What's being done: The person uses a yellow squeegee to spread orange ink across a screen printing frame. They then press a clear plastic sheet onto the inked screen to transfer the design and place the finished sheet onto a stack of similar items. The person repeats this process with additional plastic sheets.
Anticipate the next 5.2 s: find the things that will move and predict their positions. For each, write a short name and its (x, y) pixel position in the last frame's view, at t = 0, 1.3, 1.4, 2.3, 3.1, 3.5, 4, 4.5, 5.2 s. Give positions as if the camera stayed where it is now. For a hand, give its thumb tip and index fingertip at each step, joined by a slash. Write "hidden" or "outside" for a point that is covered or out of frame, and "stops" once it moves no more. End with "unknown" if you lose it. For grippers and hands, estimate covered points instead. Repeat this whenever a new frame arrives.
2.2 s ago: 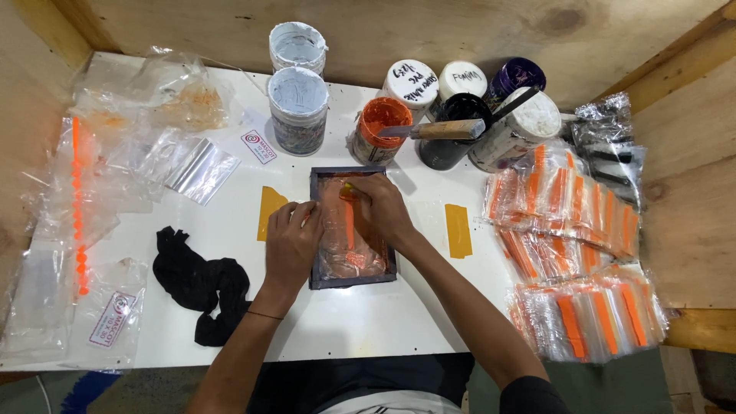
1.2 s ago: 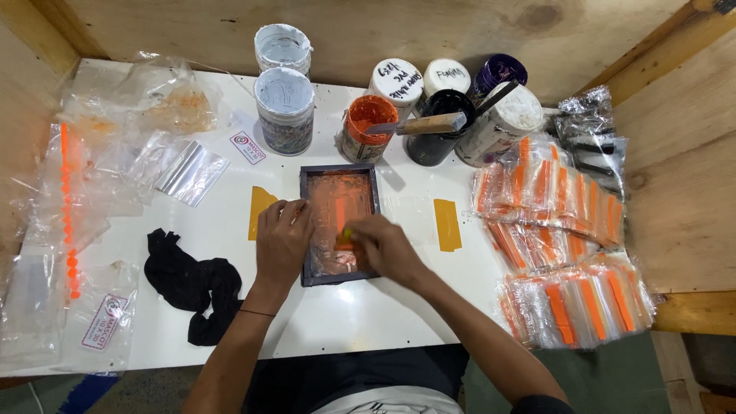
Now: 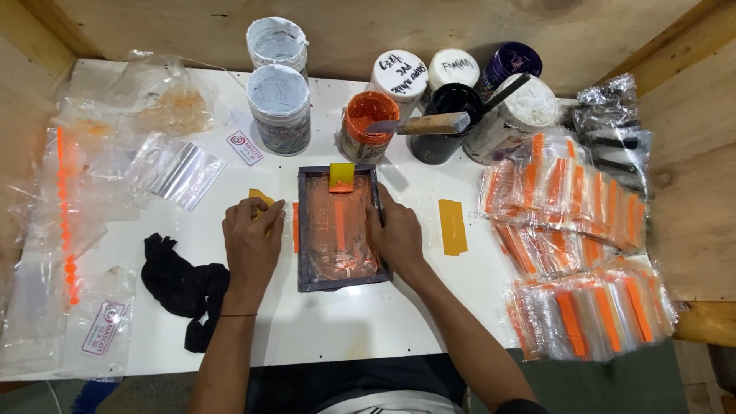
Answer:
dark screen printing frame with orange-inked mesh: (342, 228) (342, 227) (342, 226) (342, 227) (364, 220) (390, 226) (385, 223) stops
right hand: (367, 207)/(374, 185) (371, 206)/(378, 187) (372, 207)/(378, 187) (373, 207)/(379, 187) (393, 206)/(397, 182) (421, 210)/(423, 188) (416, 207)/(420, 189) stops

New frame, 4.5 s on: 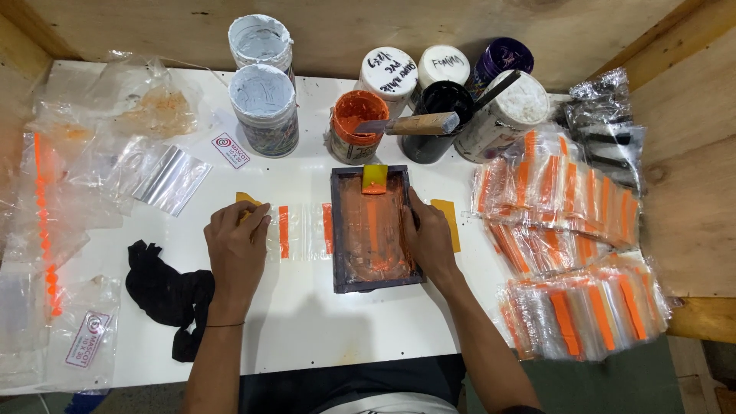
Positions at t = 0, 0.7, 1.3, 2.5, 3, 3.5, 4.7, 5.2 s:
yellow squeegee: (375, 179) (375, 179) (375, 179) (375, 179) (370, 183) (370, 203) (381, 196) (378, 203)
left hand: (266, 218)/(267, 208) (266, 219)/(267, 209) (266, 219)/(267, 209) (379, 296)/(386, 285) (380, 301)/(386, 285) (376, 298)/(387, 285) stops
right hand: (406, 211)/(411, 191) (404, 211)/(409, 191) (404, 211)/(409, 191) (409, 202)/(406, 186) (377, 177)/(372, 163) (375, 209)/(369, 200) (378, 199)/(380, 197) (381, 205)/(377, 198)

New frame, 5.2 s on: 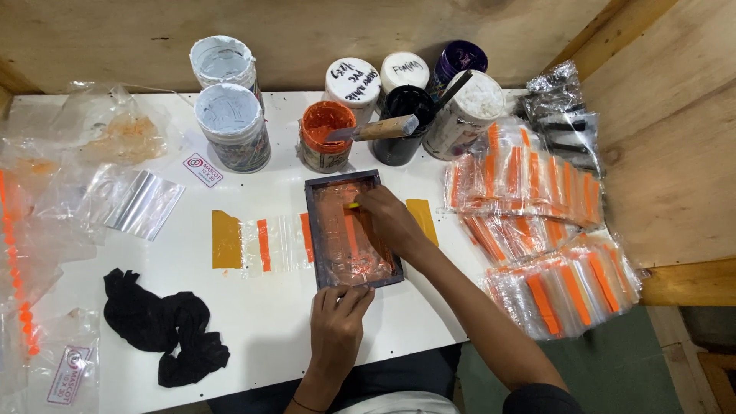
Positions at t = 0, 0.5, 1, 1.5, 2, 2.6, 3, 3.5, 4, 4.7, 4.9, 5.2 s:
yellow squeegee: (352, 207) (361, 246) (353, 239) (339, 198) (340, 241) (357, 248) (343, 192) (344, 221) (350, 255) (359, 232) (350, 202) (346, 204)
right hand: (358, 210)/(353, 203) (368, 255)/(364, 239) (356, 249)/(348, 238) (351, 200)/(341, 191) (351, 250)/(343, 238) (359, 260)/(352, 247) (355, 198)/(346, 186) (353, 231)/(345, 217) (363, 266)/(353, 252) (373, 228)/(363, 230) (359, 202)/(351, 203) (350, 211)/(346, 203)

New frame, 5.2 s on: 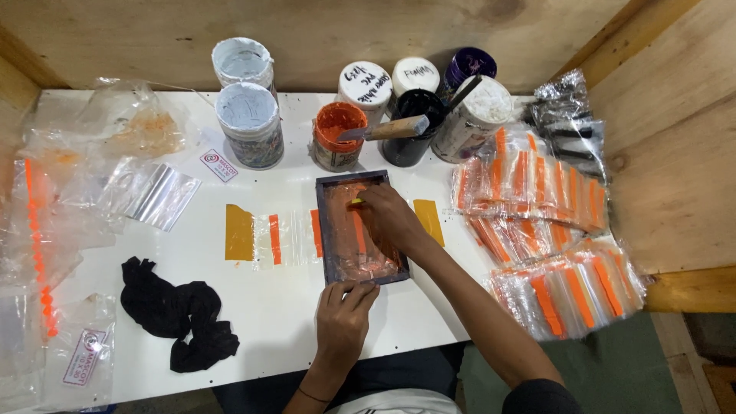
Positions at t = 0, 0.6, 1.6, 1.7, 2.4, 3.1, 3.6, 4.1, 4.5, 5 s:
yellow squeegee: (355, 202) (356, 228) (362, 207) (356, 192) (357, 183) stops
left hand: (367, 296)/(375, 285) (370, 296)/(375, 285) (371, 291)/(378, 288) (371, 292)/(377, 287) (366, 290)/(376, 288) (256, 205)/(247, 201) (255, 213)/(252, 206) stops
right hand: (358, 210)/(355, 201) (366, 241)/(357, 225) (370, 210)/(362, 200) (367, 197)/(357, 187) (383, 197)/(390, 176) (382, 198)/(387, 182) stops

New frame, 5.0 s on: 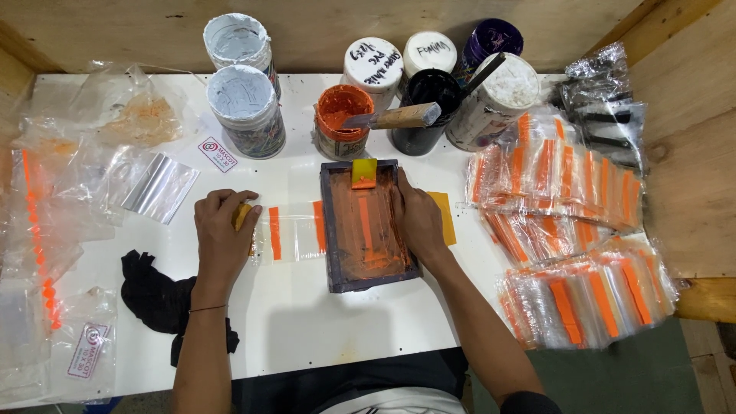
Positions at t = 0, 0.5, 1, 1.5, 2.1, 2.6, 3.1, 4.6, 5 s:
dark screen printing frame with orange-inked mesh: (368, 225) (369, 225) (369, 226) (369, 225) (368, 226) (368, 226) (368, 226) (400, 217) (400, 218)
right hand: (395, 191)/(399, 172) (397, 191)/(400, 172) (396, 191)/(400, 173) (396, 190)/(400, 172) (397, 191)/(399, 171) (396, 191)/(399, 172) (397, 190)/(400, 171) (429, 185)/(433, 164) (427, 185)/(431, 164)

